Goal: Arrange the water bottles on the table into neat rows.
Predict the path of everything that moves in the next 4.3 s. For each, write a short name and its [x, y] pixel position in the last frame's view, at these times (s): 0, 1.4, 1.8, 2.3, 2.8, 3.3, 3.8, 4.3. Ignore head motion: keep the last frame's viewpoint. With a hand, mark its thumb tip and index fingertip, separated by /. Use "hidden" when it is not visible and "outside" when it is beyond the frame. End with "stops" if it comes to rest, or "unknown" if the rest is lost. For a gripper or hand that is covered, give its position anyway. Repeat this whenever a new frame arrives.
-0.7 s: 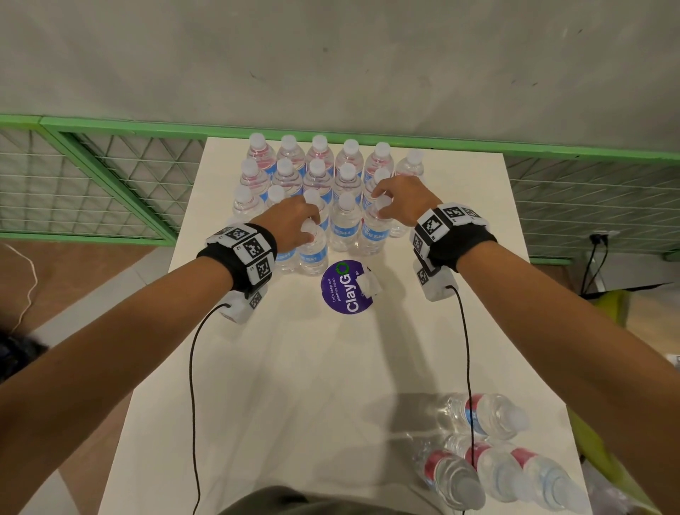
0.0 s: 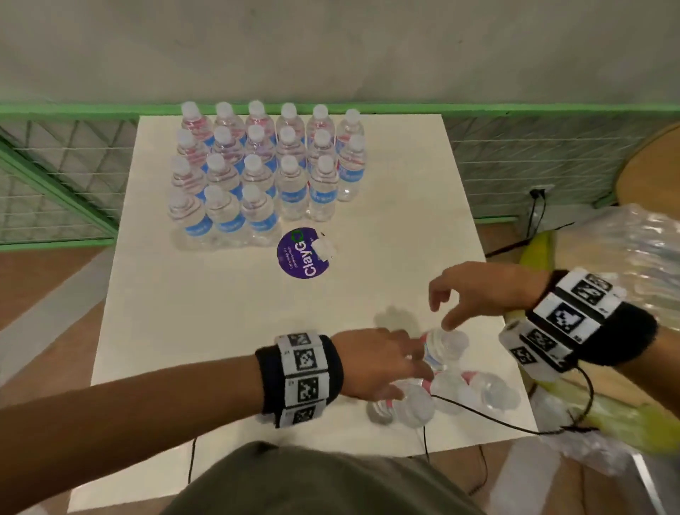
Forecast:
clear water bottle with blue and red label: [438, 347] [362, 227] [358, 199] [357, 196] [354, 194] [354, 194] [351, 182] [351, 182]
clear water bottle with blue and red label: [402, 405] [298, 232] [295, 216] [297, 213] [298, 211] [298, 209] [304, 214] [313, 219]
left hand: [400, 390]/[427, 371] [296, 215]/[305, 205] [290, 199]/[299, 193] [297, 193]/[301, 189] [299, 194]/[303, 188] [297, 196]/[303, 188] [326, 217]/[336, 192] [458, 426]/[486, 409]
right hand: [441, 329]/[432, 310] [361, 207]/[362, 199] [361, 181]/[356, 171] [360, 178]/[356, 166] [357, 174]/[352, 162] [357, 175]/[353, 161] [378, 195]/[371, 171] [521, 418]/[499, 375]

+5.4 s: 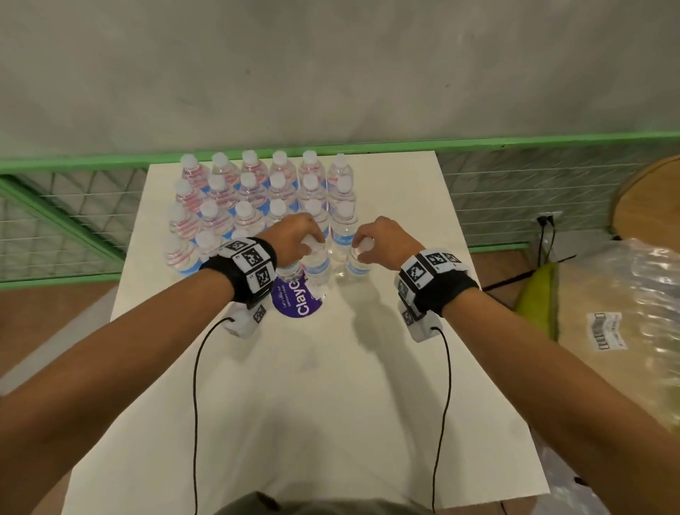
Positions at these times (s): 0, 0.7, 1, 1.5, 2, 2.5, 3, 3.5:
clear water bottle with blue and red label: [359, 260] [349, 258] stops
left hand: [307, 249]/[321, 240] [319, 242]/[322, 226] [312, 241]/[319, 226] [313, 241]/[319, 225] [311, 244]/[318, 227] [312, 245]/[322, 222] [307, 248]/[320, 221] [307, 249]/[321, 223]
right hand: [362, 259]/[356, 247] [351, 249]/[347, 236] [349, 248]/[342, 234] [341, 249]/[343, 234] [348, 252]/[346, 235] [346, 253]/[344, 234] [345, 256]/[344, 233] [345, 250]/[344, 232]

